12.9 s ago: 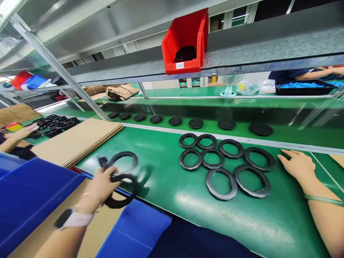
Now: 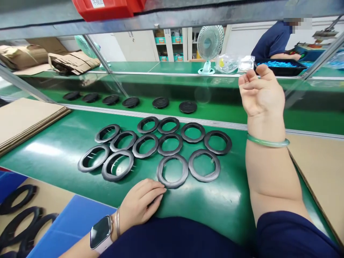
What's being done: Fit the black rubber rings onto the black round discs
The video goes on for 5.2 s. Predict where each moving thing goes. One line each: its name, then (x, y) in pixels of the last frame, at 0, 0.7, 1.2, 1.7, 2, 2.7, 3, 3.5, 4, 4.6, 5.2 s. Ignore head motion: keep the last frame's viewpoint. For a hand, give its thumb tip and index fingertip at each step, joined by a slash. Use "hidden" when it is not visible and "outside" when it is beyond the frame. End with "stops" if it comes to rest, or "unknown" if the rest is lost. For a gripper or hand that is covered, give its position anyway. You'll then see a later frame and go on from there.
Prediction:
black rubber ring: (173, 171) (170, 171) (168, 171) (163, 164) (157, 163) (157, 161) (157, 162) (158, 162) (159, 162) (157, 161) (158, 165)
black round disc: (277, 117) (277, 117) (250, 110) (223, 103) (150, 160) (152, 160) (154, 161) (157, 162) (158, 162) (153, 162) (155, 165)
right hand: (242, 79)/(255, 71) (254, 104)/(252, 96) unknown

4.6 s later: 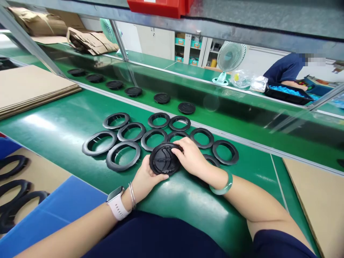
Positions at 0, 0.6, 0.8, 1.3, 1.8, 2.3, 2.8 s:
left hand: (169, 175)/(158, 157) (165, 165)/(160, 157) stops
right hand: (173, 149)/(173, 143) (168, 156)/(176, 152) (168, 156)/(176, 152) (166, 156)/(175, 151) (168, 155)/(174, 152) (165, 159)/(170, 151) (164, 167)/(167, 154)

